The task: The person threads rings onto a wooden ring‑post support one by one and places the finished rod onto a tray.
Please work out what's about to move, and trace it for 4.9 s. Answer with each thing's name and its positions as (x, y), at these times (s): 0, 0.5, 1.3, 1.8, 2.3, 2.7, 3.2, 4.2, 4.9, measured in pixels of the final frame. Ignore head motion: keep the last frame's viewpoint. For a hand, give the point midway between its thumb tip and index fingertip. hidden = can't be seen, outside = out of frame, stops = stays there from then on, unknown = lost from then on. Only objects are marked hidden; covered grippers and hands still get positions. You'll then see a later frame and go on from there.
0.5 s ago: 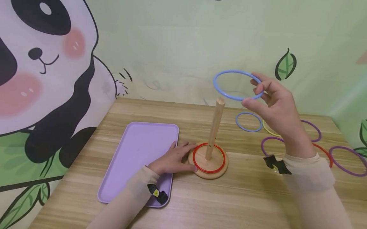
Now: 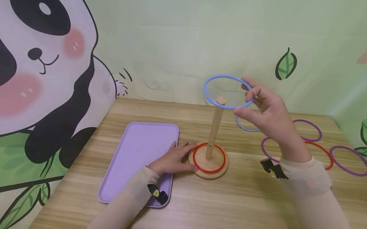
blue plastic ring: (228, 92) (224, 105) (219, 119) (218, 125) (215, 134) (215, 135) (214, 139) (211, 146) (210, 150)
right hand: (236, 108) (231, 120) (226, 133) (225, 140) (220, 147) (220, 148) (218, 152) (214, 157) (213, 160)

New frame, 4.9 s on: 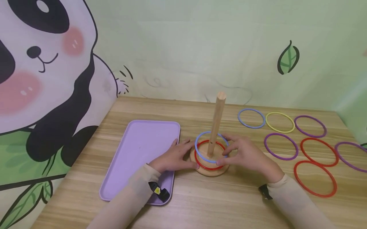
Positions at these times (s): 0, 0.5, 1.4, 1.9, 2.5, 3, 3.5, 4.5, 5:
blue plastic ring: (212, 148) (212, 153) (211, 156) stops
purple plastic ring: (281, 146) (281, 146) (281, 146) (281, 146) (267, 138) (266, 134) (262, 124) (258, 116) (257, 107)
right hand: (215, 158) (216, 163) (217, 152) (252, 141) (255, 146) (260, 136) (256, 136) (251, 131) (256, 122)

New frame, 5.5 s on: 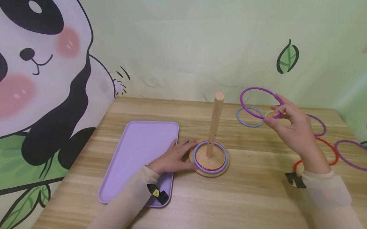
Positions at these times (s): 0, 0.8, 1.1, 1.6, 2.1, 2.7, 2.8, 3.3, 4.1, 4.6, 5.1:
purple plastic ring: (262, 103) (270, 102) (270, 101) (264, 95) (250, 90) (239, 89) (236, 92) (226, 104) (224, 121) (222, 129) (221, 131)
right hand: (261, 118) (269, 117) (269, 116) (264, 111) (255, 105) (245, 105) (243, 107) (233, 120) (231, 136) (228, 143) (224, 145)

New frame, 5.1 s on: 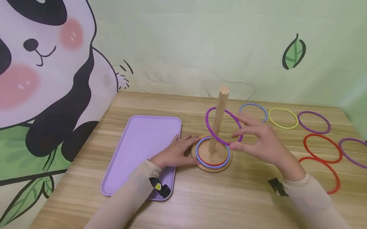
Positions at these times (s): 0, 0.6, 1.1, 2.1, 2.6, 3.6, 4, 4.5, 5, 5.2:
purple plastic ring: (224, 127) (216, 137) (213, 145) (214, 151) stops
blue plastic ring: (253, 113) (253, 113) (253, 113) (253, 113) (253, 113) (253, 113) (253, 113) (244, 123) (238, 130) (238, 131)
right hand: (227, 141) (219, 147) (215, 152) (216, 160) (214, 157) (245, 124) (243, 126) (240, 132) (236, 140) (234, 140)

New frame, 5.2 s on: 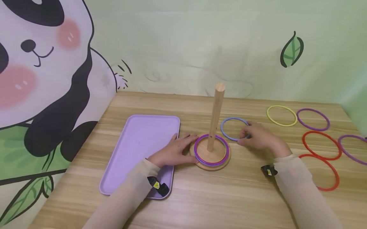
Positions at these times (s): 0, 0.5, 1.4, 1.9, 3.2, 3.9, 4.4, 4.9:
blue plastic ring: (236, 128) (232, 130) (237, 126) (251, 121) (243, 121) (244, 128) (242, 128) (240, 125)
right hand: (233, 138) (235, 141) (234, 136) (236, 134) (243, 123) (245, 125) (239, 130) (238, 129)

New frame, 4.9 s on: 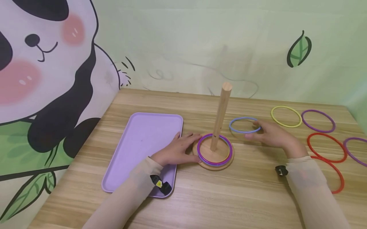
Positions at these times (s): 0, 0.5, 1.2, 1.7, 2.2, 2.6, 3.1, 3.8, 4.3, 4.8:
blue plastic ring: (245, 125) (243, 126) (243, 137) (241, 127) (247, 118) (249, 114) (252, 110) (257, 102) (263, 89) (263, 76)
right hand: (241, 129) (240, 126) (247, 144) (242, 134) (247, 126) (249, 123) (253, 119) (258, 113) (265, 102) (266, 92)

